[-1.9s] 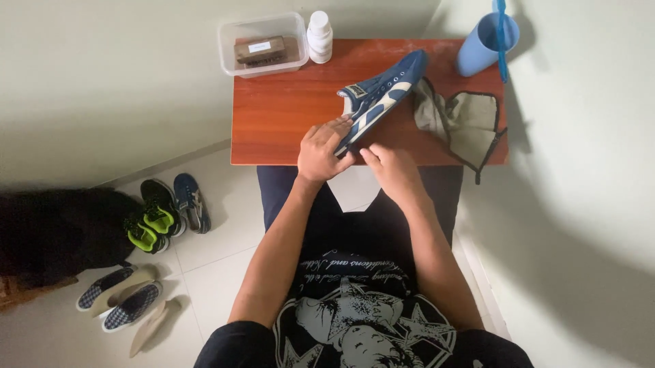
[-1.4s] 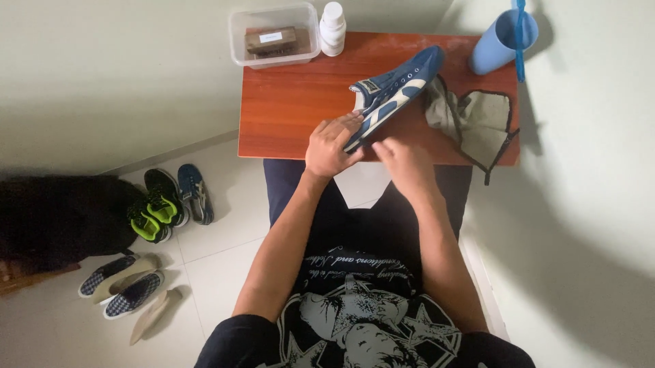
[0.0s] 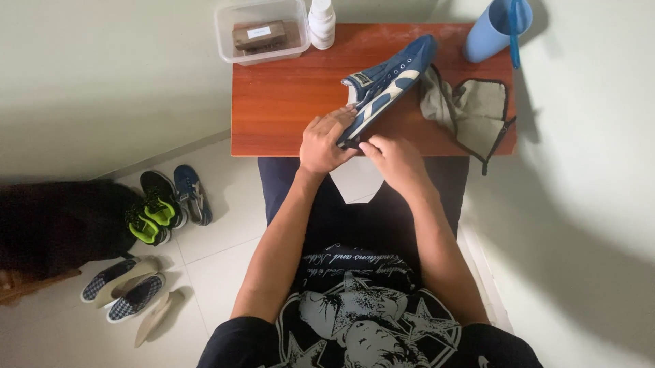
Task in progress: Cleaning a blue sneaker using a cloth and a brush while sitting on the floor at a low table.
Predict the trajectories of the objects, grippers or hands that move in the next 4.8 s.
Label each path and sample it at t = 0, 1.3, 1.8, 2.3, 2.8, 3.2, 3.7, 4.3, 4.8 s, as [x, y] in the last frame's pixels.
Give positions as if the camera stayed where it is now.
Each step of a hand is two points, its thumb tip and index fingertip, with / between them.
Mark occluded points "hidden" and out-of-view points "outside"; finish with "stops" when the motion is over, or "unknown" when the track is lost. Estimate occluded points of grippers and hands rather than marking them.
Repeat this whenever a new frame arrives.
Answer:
thin dark toothbrush: [357, 144] [372, 132] [381, 125] [396, 112] [400, 110] [386, 119] [388, 117] [403, 109] [402, 110]
right hand: [360, 145]/[373, 155] [373, 135]/[384, 146] [381, 127]/[390, 135] [398, 116]/[405, 129] [402, 115]/[407, 130] [386, 124]/[395, 134] [390, 121]/[394, 128] [404, 115]/[409, 119] [404, 116]/[406, 126]

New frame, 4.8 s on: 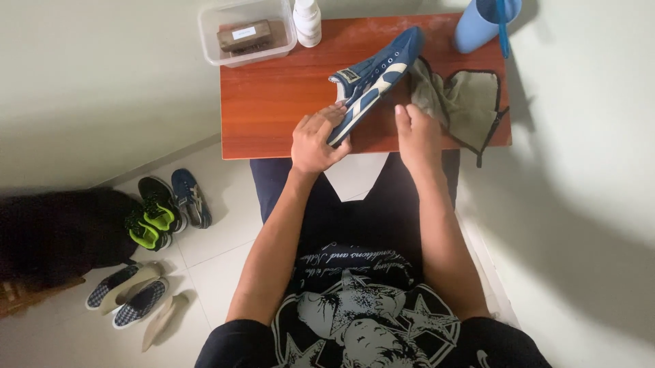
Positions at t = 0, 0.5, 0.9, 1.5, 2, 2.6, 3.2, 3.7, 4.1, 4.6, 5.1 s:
thin dark toothbrush: [395, 102] [388, 108] [396, 101] [382, 111] [381, 111] [359, 129] [363, 128] [366, 122] [392, 103] [392, 104] [371, 119]
right hand: [397, 108]/[400, 118] [388, 113]/[394, 123] [396, 107]/[404, 114] [381, 116]/[388, 130] [382, 116]/[388, 128] [362, 130]/[372, 144] [363, 131]/[376, 146] [369, 125]/[380, 141] [393, 105]/[402, 110] [392, 110]/[399, 116] [372, 125]/[381, 135]

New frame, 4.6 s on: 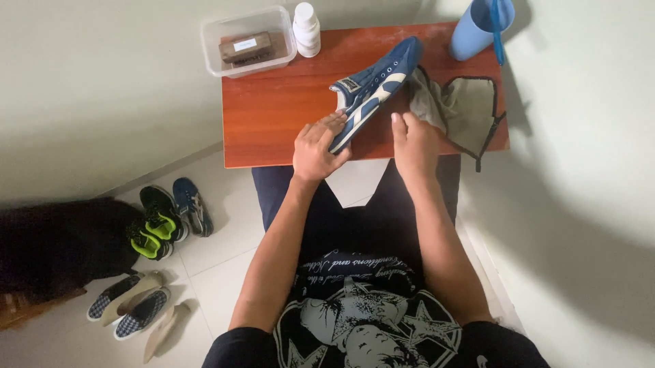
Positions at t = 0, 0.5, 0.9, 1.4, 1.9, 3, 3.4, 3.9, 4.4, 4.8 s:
thin dark toothbrush: [392, 110] [371, 125] [364, 134] [363, 138] [391, 117] [369, 137] [369, 136] [369, 136] [394, 113] [388, 113]
left hand: [353, 141]/[346, 125] [352, 141]/[345, 124] [350, 139]/[344, 124] [350, 142]/[344, 125] [351, 142]/[344, 127] [351, 142]/[330, 131] [350, 143]/[326, 127] [350, 143]/[327, 125] [351, 142]/[338, 130] [348, 140]/[336, 130]
right hand: [392, 117]/[399, 122] [372, 131]/[381, 140] [365, 137]/[375, 151] [366, 138]/[376, 154] [394, 121]/[396, 126] [372, 137]/[378, 141] [373, 138]/[379, 141] [373, 138]/[380, 147] [398, 115]/[401, 119] [389, 118]/[396, 127]

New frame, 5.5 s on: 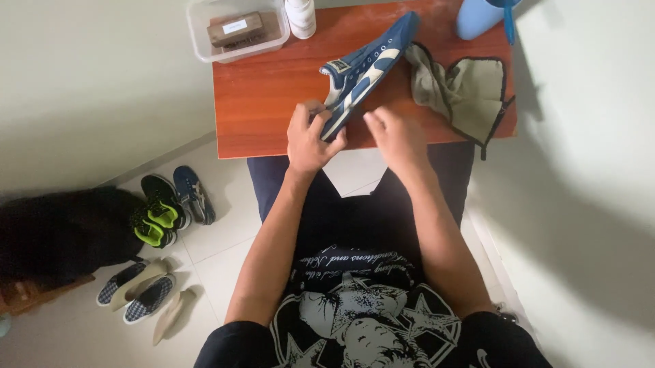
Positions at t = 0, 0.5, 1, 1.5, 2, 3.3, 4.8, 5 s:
thin dark toothbrush: [363, 112] [360, 117] [359, 121] [370, 108] [374, 102] [384, 89] [381, 93] [373, 103]
right hand: [364, 116]/[374, 123] [362, 121]/[371, 125] [362, 125]/[372, 132] [373, 114]/[380, 119] [376, 108]/[383, 114] [388, 94]/[394, 104] [383, 97]/[392, 104] [375, 108]/[386, 114]

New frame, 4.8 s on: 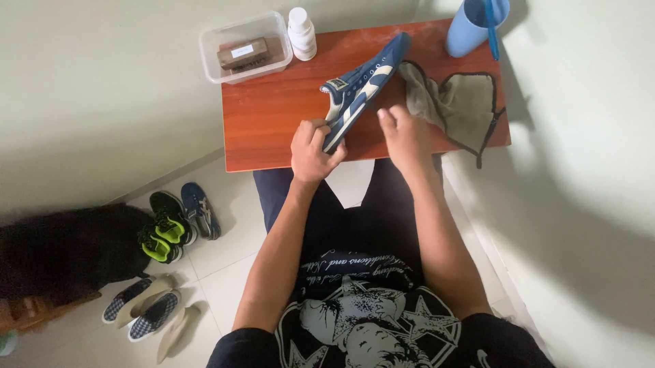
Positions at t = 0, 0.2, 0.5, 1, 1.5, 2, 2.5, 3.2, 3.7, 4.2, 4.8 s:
thin dark toothbrush: [377, 109] [369, 118] [372, 114] [369, 123] [367, 122] [379, 113] [383, 108] [364, 126] [380, 111] [384, 107] [374, 114]
right hand: [379, 113]/[388, 119] [372, 123]/[382, 129] [375, 117]/[383, 125] [371, 125]/[381, 136] [370, 125]/[379, 131] [381, 117]/[391, 125] [387, 111]/[394, 121] [367, 128]/[376, 128] [382, 114]/[389, 123] [387, 112]/[393, 119] [378, 118]/[384, 127]

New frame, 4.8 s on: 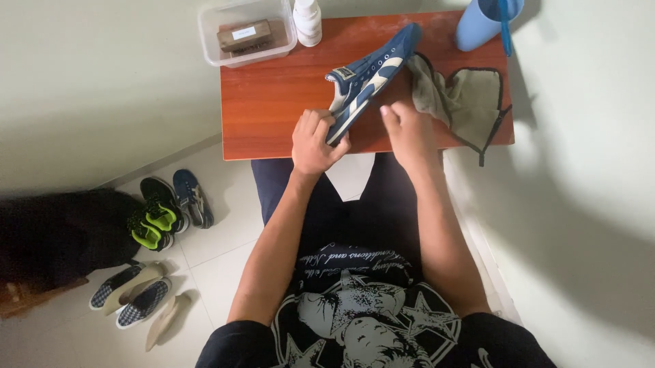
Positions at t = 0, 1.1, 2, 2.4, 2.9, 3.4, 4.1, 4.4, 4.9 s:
thin dark toothbrush: [380, 105] [368, 119] [373, 113] [377, 110] [364, 122] [351, 135] [382, 98] [376, 105] [414, 86]
right hand: [383, 109]/[389, 118] [372, 124]/[376, 127] [375, 116]/[380, 119] [379, 112]/[384, 118] [367, 123]/[372, 130] [356, 134]/[366, 146] [385, 102]/[393, 112] [380, 110]/[389, 118] [413, 93]/[418, 88]

